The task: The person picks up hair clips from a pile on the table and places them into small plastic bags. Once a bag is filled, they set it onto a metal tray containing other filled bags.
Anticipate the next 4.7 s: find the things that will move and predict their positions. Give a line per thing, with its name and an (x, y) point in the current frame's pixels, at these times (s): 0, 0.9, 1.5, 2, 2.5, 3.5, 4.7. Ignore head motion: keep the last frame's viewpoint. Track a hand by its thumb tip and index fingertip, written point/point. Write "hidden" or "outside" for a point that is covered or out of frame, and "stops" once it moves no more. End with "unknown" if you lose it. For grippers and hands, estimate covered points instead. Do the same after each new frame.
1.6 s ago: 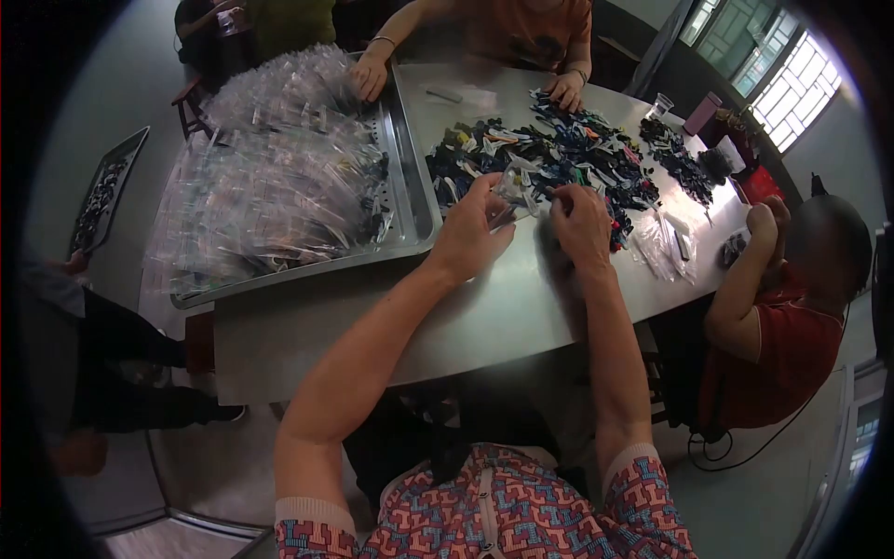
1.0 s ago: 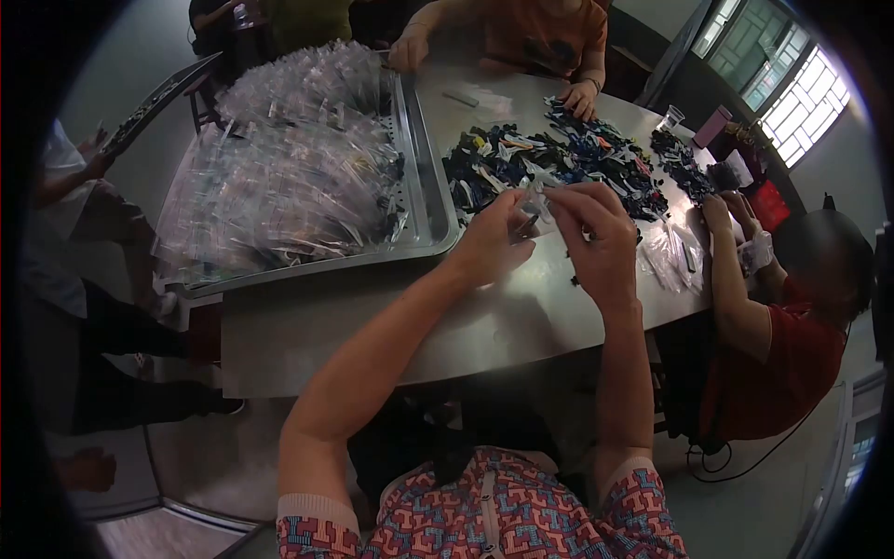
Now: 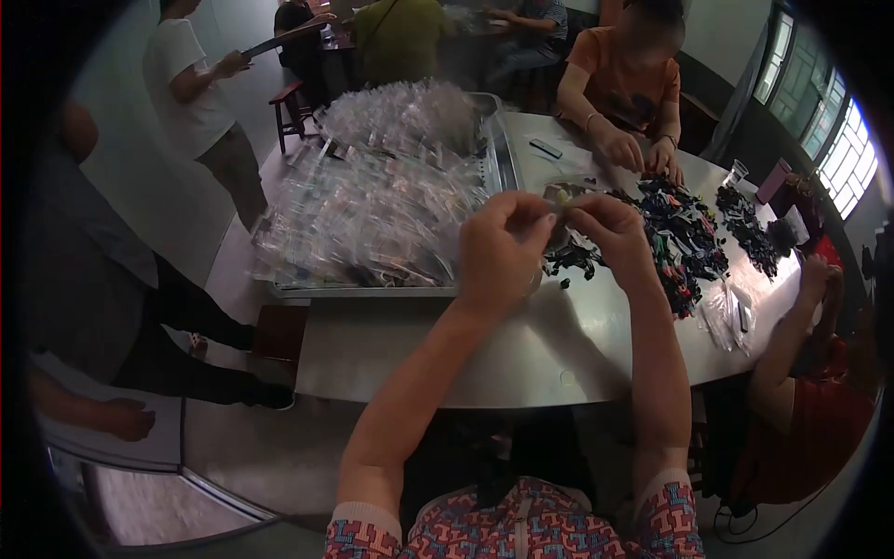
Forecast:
small clear plastic bag of hair clips: (556, 224) (489, 236) (465, 251) (435, 249) (440, 241) (439, 177) hidden
left hand: (550, 220)/(545, 210) (491, 258)/(488, 215) (447, 349)/(446, 328) (451, 350)/(445, 328) (443, 346)/(439, 330) (446, 346)/(442, 331) (612, 315)/(624, 301)
right hand: (571, 214)/(563, 211) (503, 244)/(507, 227) (502, 275)/(505, 247) (465, 270)/(460, 242) (471, 263)/(471, 228) (424, 184)/(450, 170) (739, 301)/(745, 298)

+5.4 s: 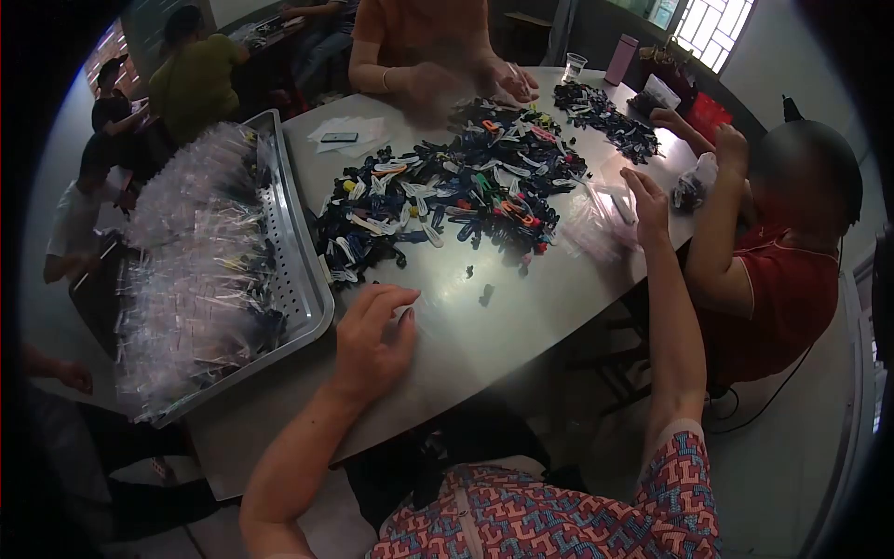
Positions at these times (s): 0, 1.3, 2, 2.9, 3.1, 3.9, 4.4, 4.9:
small clear plastic bag: (615, 204) (420, 288) (418, 317) (411, 316) (407, 318) (405, 310) (404, 315) (416, 307)
left hand: (407, 317)/(412, 296) (397, 291)/(395, 278) (430, 333)/(390, 272) (403, 325)/(384, 289) (413, 328)/(384, 286) (409, 319)/(386, 275) (401, 317)/(391, 276) (399, 320)/(393, 276)
right hand: (624, 175)/(619, 172) (446, 274)/(440, 271) (428, 307)/(435, 307) (418, 308)/(430, 300) (411, 313)/(421, 305) (409, 346)/(390, 289) (408, 361)/(391, 297) (482, 308)/(484, 276)

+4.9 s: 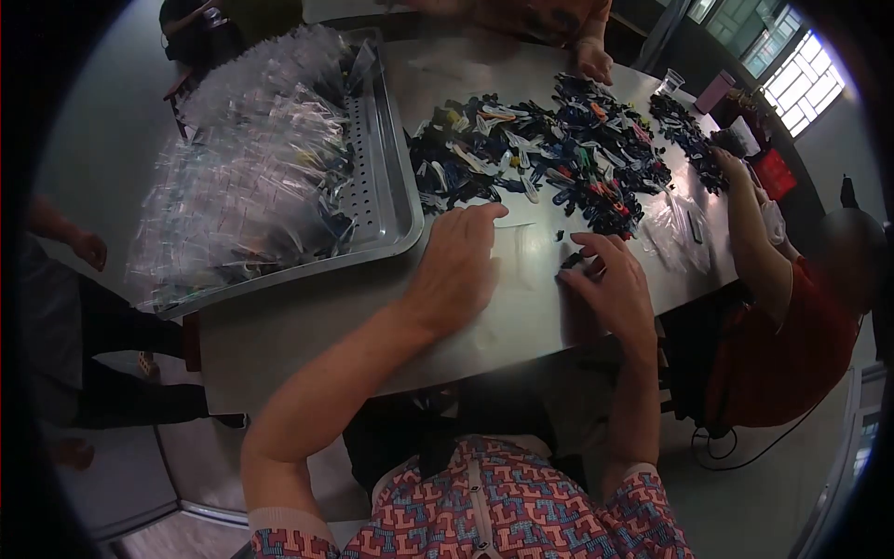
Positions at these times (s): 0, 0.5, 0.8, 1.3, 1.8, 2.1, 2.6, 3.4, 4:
small clear plastic bag: (514, 252) (512, 254) (513, 254) (513, 254) (505, 252) (501, 249) (499, 239) stops
small black claw clip: (573, 261) (570, 236) (564, 239) (558, 234) (520, 241) (502, 243) hidden hidden hidden
tiny black claw clip: (560, 235) (560, 235) (552, 236) (548, 231) (512, 239) (496, 242) hidden hidden hidden
long grey hair clip: hidden hidden hidden hidden hidden hidden hidden (521, 198) (521, 225)
left hand: (488, 261)/(504, 212) (491, 261)/(503, 214) (490, 260)/(504, 213) (490, 261)/(503, 213) (481, 265)/(498, 218) (490, 264)/(500, 215) (489, 262)/(491, 206) stops
right hand: (568, 274)/(578, 244) (566, 242)/(572, 233) (563, 238)/(566, 225) (554, 234)/(557, 224) (521, 253)/(520, 233) (515, 258)/(510, 228) (531, 192)/(538, 183) (536, 201)/(540, 193) (547, 233)/(550, 222)

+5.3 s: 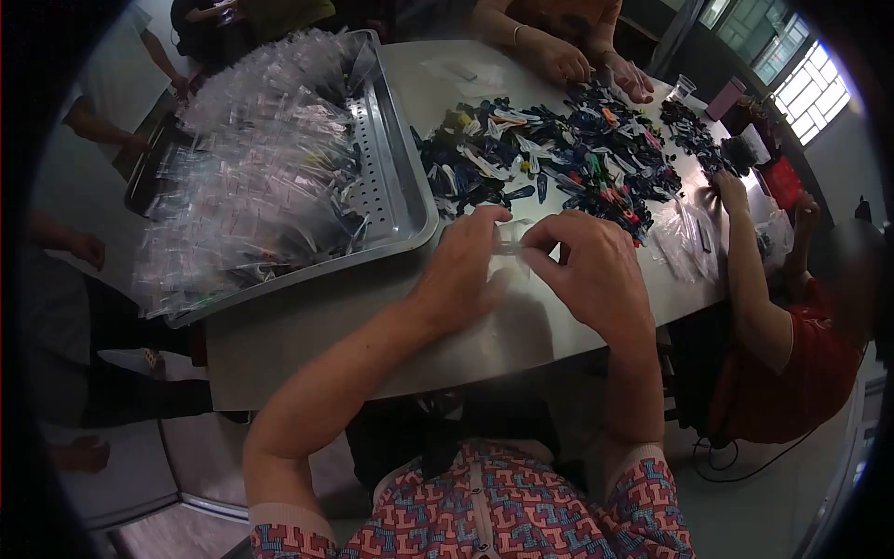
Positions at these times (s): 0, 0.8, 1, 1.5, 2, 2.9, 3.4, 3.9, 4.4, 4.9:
small clear plastic bag: (508, 246) (500, 239) (496, 238) (500, 236) (493, 221) (298, 111) (336, 113) hidden hidden hidden
small clear plastic bag: hidden hidden hidden hidden hidden hidden hidden hidden (699, 228) (527, 221)
long grey hair clip: (508, 247) (493, 256) (492, 253) hidden hidden hidden hidden hidden hidden hidden
long dark hair clip: hidden (523, 195) (542, 205) (504, 208) hidden hidden hidden hidden hidden hidden
left hand: (499, 276)/(506, 217) (503, 264)/(498, 209) (500, 260)/(491, 203) (509, 264)/(500, 204) (512, 283)/(527, 209) (321, 136)/(313, 119) (377, 154)/(375, 140) (517, 239)/(528, 224) (518, 252)/(527, 222) (516, 244)/(514, 232)
right hand: (530, 254)/(534, 246) (541, 196)/(539, 182) (562, 211)/(557, 198) (521, 209)/(520, 201) (523, 201)/(515, 202) (529, 152)/(515, 157) (604, 140)/(590, 140) (690, 232)/(694, 231) (714, 216)/(703, 208) (568, 186)/(535, 204)

